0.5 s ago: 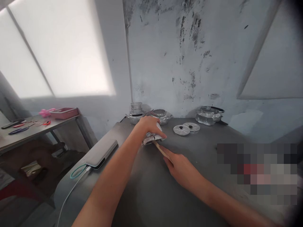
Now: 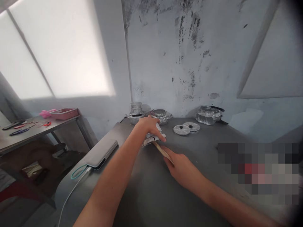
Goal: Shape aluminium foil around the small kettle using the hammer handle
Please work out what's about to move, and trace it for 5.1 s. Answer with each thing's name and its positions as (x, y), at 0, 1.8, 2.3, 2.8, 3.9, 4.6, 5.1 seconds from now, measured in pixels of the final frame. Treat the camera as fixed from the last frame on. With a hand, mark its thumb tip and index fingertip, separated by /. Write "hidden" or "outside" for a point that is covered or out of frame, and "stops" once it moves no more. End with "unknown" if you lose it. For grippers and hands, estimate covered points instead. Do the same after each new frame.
wooden-handled hammer: (167, 157) (175, 142) (178, 142) (181, 136) (171, 150) (171, 151) (170, 152)
right hand: (168, 158)/(160, 147) (181, 146)/(187, 146) (186, 144)/(194, 145) (189, 140)/(196, 144) (174, 155)/(179, 163) (174, 155)/(165, 146) (173, 157)/(164, 146)

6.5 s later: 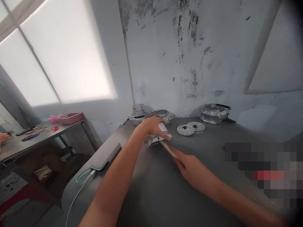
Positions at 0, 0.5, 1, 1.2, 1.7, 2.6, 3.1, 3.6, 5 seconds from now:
wooden-handled hammer: (174, 155) (174, 154) (174, 155) (174, 159) (174, 160) (174, 161) (176, 160) (173, 161) (174, 157)
right hand: (177, 158)/(167, 145) (178, 158)/(167, 146) (175, 160)/(172, 158) (172, 159)/(175, 167) (166, 153)/(170, 161) (168, 154)/(172, 166) (169, 152)/(173, 164) (167, 156)/(170, 165) (168, 149)/(167, 157)

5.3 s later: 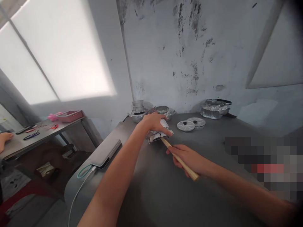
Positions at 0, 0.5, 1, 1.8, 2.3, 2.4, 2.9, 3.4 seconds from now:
wooden-handled hammer: (176, 154) (175, 153) (175, 155) (176, 146) stops
left hand: (172, 135)/(167, 119) (172, 135)/(167, 119) (172, 135)/(167, 119) (173, 130)/(167, 119) (163, 136)/(166, 118) (160, 136)/(166, 118) (154, 137)/(166, 118) (155, 136)/(166, 117)
right hand: (168, 145)/(168, 153) (169, 145)/(168, 152) (169, 148)/(168, 156) (181, 151)/(170, 143) (179, 150)/(171, 140) (180, 150)/(171, 140) stops

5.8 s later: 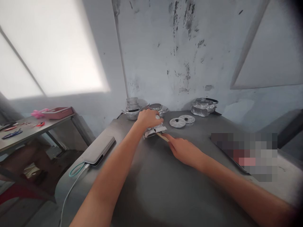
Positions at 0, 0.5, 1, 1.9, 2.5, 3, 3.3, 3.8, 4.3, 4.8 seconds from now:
wooden-handled hammer: (169, 142) (168, 144) (168, 144) (167, 144) (168, 144) (169, 143) (167, 143) (166, 142) (170, 148) (168, 153)
left hand: (162, 119)/(158, 115) (163, 120)/(158, 114) (162, 117)/(156, 113) (164, 118)/(157, 114) (163, 132)/(159, 113) (165, 130)/(159, 114) (165, 130)/(159, 113) (163, 128)/(158, 113) (163, 132)/(160, 114) (163, 134)/(162, 116)
right hand: (170, 143)/(163, 135) (169, 145)/(162, 133) (169, 145)/(161, 134) (168, 147)/(161, 135) (168, 147)/(161, 134) (169, 145)/(162, 133) (169, 146)/(161, 134) (167, 145)/(161, 135) (165, 144)/(166, 151) (160, 148)/(162, 150)

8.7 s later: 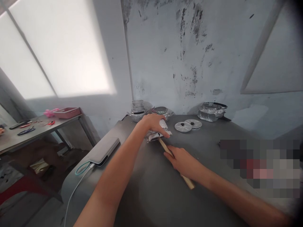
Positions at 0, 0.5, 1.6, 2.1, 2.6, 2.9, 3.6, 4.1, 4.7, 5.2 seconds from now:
small foil-wrapped kettle: (157, 131) (157, 130) (158, 130) (158, 131) (162, 136) (160, 137) (157, 136) (153, 133) stops
wooden-handled hammer: (173, 158) (173, 158) (172, 156) (179, 157) (196, 172) (200, 178) (194, 160) (180, 153) (174, 145) (176, 149)
left hand: (169, 137)/(166, 119) (169, 137)/(166, 120) (169, 136)/(166, 119) (170, 136)/(166, 120) (179, 141)/(174, 124) (175, 135)/(167, 121) (170, 132)/(168, 123) (166, 131)/(164, 122) (164, 129)/(160, 120) (166, 134)/(163, 123)
right hand: (165, 152)/(169, 159) (165, 151)/(169, 159) (165, 150)/(168, 157) (170, 150)/(176, 158) (193, 181)/(184, 177) (215, 201)/(204, 185) (215, 182)/(201, 160) (193, 166)/(179, 151) (184, 154)/(175, 144) (183, 155)/(174, 144)

